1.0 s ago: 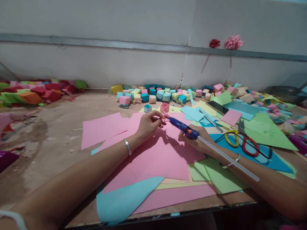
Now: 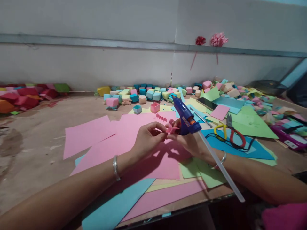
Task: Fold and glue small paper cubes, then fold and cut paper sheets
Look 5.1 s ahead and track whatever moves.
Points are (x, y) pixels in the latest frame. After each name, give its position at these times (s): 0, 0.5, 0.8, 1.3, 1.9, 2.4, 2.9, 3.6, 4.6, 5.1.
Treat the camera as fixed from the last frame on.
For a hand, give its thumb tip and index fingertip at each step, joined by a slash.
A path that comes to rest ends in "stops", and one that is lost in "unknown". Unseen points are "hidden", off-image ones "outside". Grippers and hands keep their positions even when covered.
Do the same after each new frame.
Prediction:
blue hot glue gun: (185, 116) (187, 115) (189, 114) (189, 115) (187, 117) (185, 117) (184, 117) (174, 129) stops
small flat pink paper strip: (170, 129) (173, 128) (172, 128) (171, 129) (169, 131) (168, 132) (164, 126) (154, 121) stops
left hand: (168, 134)/(167, 133) (169, 137)/(169, 136) (169, 137)/(167, 136) (170, 133)/(167, 135) (165, 133)/(166, 133) (169, 135)/(168, 134) (164, 130)/(162, 127) (156, 122)/(153, 121) (158, 125)/(155, 124) (156, 126)/(154, 123)
right hand: (167, 135)/(174, 128) (168, 131)/(176, 126) (170, 131)/(178, 124) (171, 130)/(176, 125) (171, 132)/(174, 129) (171, 129)/(173, 128) (173, 127)/(176, 129) (170, 139)/(174, 144) (171, 139)/(176, 143) (171, 138)/(178, 143)

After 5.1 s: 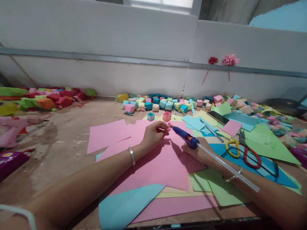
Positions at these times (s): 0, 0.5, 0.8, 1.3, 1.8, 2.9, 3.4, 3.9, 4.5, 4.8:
blue hot glue gun: (186, 137) (185, 138) (186, 137) (187, 137) (185, 137) (192, 130) (188, 133) (187, 133) (192, 127) (195, 126)
small flat pink paper strip: (169, 127) (169, 126) (169, 126) (169, 126) (169, 126) (180, 140) (181, 144) (181, 145) (167, 145) (161, 145)
left hand: (169, 132)/(167, 130) (170, 133)/(168, 130) (170, 130)/(167, 129) (171, 129)/(167, 128) (169, 132)/(167, 129) (175, 147)/(178, 140) (178, 148)/(181, 144) (180, 151)/(182, 148) (167, 135)/(170, 136) (165, 132)/(167, 134)
right hand: (182, 147)/(189, 152) (183, 147)/(187, 152) (184, 146)/(187, 151) (183, 147)/(186, 151) (183, 147)/(187, 151) (182, 143)/(186, 139) (184, 145)/(186, 142) (183, 145)/(186, 142) (185, 140)/(187, 133) (186, 134)/(188, 133)

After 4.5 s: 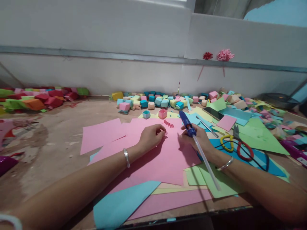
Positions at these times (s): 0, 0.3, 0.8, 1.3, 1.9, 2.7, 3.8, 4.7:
blue hot glue gun: (187, 124) (189, 123) (172, 118) (161, 115) (166, 118) (167, 127) (169, 126) (169, 126)
small flat pink paper strip: (162, 142) (155, 142) stops
pink accordion-folded paper spring: (169, 124) (169, 124) (169, 124) (164, 122) (152, 119) (151, 119) (153, 120) (154, 120)
left hand: (163, 132)/(165, 133) (160, 130)/(162, 131) (155, 126)/(159, 123) (164, 124)/(163, 126) (154, 122)/(152, 118) (154, 120)/(155, 120) (155, 121)/(158, 120) (156, 122)/(158, 120)
right hand: (180, 136)/(182, 130) (181, 131)/(183, 130) (173, 129)/(177, 123) (162, 125)/(166, 121) (163, 124)/(163, 122) (164, 131)/(171, 132) (171, 129)/(177, 131) (172, 129)/(176, 132)

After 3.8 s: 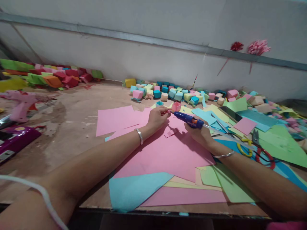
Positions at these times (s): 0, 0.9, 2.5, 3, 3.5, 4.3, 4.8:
blue hot glue gun: (189, 120) (188, 120) outside outside (305, 132) (293, 145) (293, 145)
right hand: (186, 123)/(193, 126) (187, 123)/(192, 127) (280, 110)/(285, 108) (306, 133)/outside (281, 146)/(269, 141) (253, 130)/(247, 128) (179, 108)/(175, 105)

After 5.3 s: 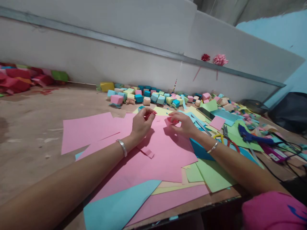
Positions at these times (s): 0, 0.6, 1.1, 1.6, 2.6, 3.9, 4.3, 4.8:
pink accordion-folded paper spring: (153, 114) (168, 122) (172, 126) hidden hidden hidden hidden (164, 123)
open pink paper cube: (173, 120) (166, 130) (169, 130) (165, 131) (165, 127) (167, 124) (167, 124) (159, 121)
left hand: (155, 115)/(155, 114) (165, 123)/(168, 121) (174, 126)/(171, 114) (167, 129)/(162, 115) (169, 131)/(167, 118) (166, 136)/(167, 116) (170, 131)/(167, 116) (161, 126)/(160, 114)
right hand: (170, 126)/(170, 124) (176, 124)/(172, 121) (174, 130)/(172, 125) (186, 116)/(186, 112) (169, 126)/(168, 131) (170, 126)/(169, 130) (169, 127)/(168, 129) (172, 129)/(167, 129)

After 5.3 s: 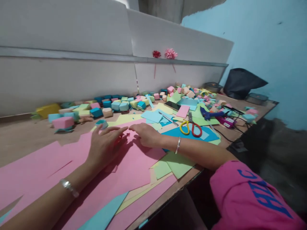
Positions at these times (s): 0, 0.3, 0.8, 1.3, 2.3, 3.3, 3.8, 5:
blue hot glue gun: (208, 114) (208, 113) (208, 111) (194, 116) (143, 135) (158, 116) (206, 109) (196, 123)
pink accordion-folded paper spring: (121, 134) (120, 134) (118, 134) (118, 136) (123, 139) (126, 138) (122, 132) (107, 132)
open pink paper cube: (123, 136) (118, 140) (110, 137) (110, 138) (115, 140) (115, 140) (111, 137) (105, 138)
left hand: (126, 139)/(129, 131) (126, 139)/(129, 134) (118, 137)/(119, 132) (120, 138)/(115, 130) (123, 140)/(120, 125) (123, 140)/(121, 125) (122, 133)/(118, 122) (112, 135)/(103, 121)
right hand: (136, 136)/(128, 131) (199, 111)/(195, 111) (213, 110)/(212, 106) unknown

